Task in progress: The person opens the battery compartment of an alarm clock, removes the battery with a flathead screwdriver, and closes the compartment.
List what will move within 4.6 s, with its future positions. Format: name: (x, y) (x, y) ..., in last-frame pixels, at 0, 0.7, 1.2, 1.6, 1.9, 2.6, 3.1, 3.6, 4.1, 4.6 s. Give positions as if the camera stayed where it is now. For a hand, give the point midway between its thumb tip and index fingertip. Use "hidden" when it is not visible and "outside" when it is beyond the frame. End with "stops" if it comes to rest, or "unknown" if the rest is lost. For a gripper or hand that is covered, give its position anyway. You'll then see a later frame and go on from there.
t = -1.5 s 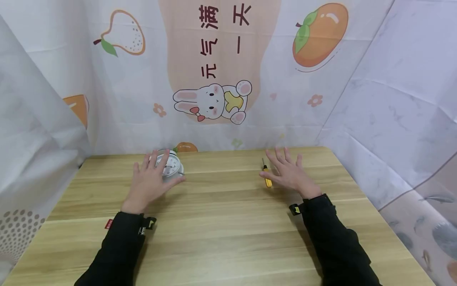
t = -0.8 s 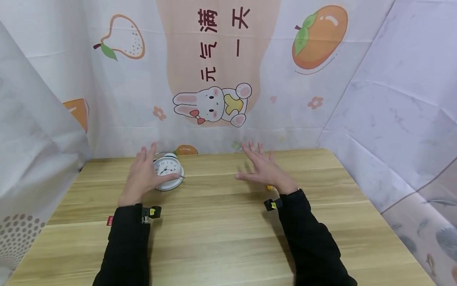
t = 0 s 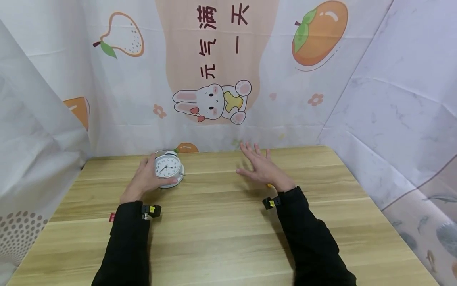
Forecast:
white twin-bell alarm clock: (169, 169) (169, 169) (172, 169) (183, 170) (194, 172) (210, 176) (215, 178) (219, 180) stops
left hand: (169, 167) (170, 170) (172, 171) (182, 172) (194, 173) (210, 177) (216, 179) (220, 181) stops
right hand: (242, 156) (242, 157) (241, 158) (239, 159) (238, 162) (235, 170) (232, 177) stops

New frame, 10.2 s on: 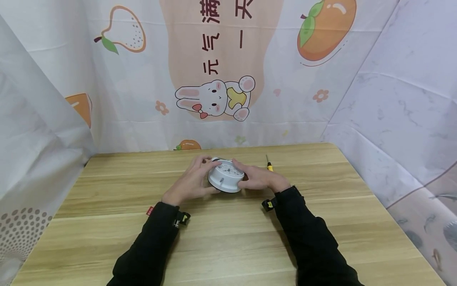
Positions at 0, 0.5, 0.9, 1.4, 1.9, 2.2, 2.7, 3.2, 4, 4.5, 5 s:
left hand: (224, 178) (225, 178) (225, 177) (223, 173) (221, 171) (220, 168) (216, 163) (217, 163) (217, 164) (215, 165) (216, 169)
right hand: (239, 173) (237, 178) (236, 180) (234, 178) (234, 175) (233, 172) (234, 170) (231, 163) (232, 162) (229, 167) (230, 169)

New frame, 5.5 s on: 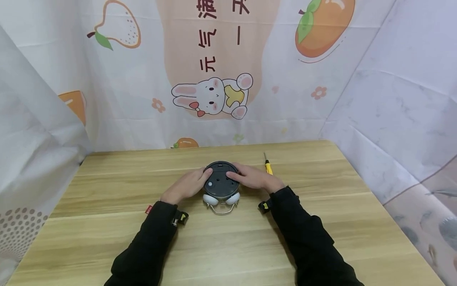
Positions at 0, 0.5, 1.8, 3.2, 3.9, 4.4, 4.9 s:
left hand: (216, 169) (215, 172) (218, 171) (225, 182) stops

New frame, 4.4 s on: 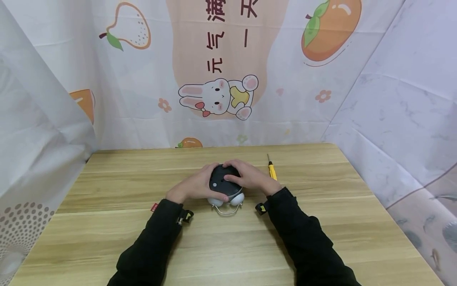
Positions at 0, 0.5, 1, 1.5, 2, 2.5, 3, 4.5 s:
black battery cover: (225, 170) (225, 170) (225, 170) (225, 169) (225, 170) (227, 169) (228, 168) (245, 160)
right hand: (227, 173) (227, 173) (227, 173) (227, 173) (227, 173) (227, 174) (229, 172) (251, 159)

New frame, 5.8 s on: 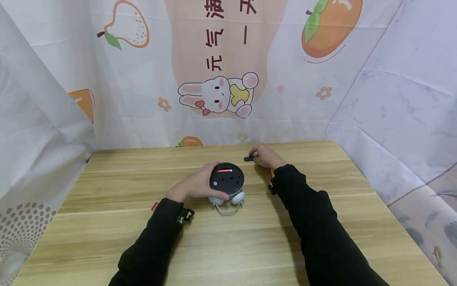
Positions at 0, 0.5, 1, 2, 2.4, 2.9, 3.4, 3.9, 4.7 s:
right hand: (257, 157) (257, 158) (258, 159) (248, 156) (245, 159) (263, 158) (272, 164) stops

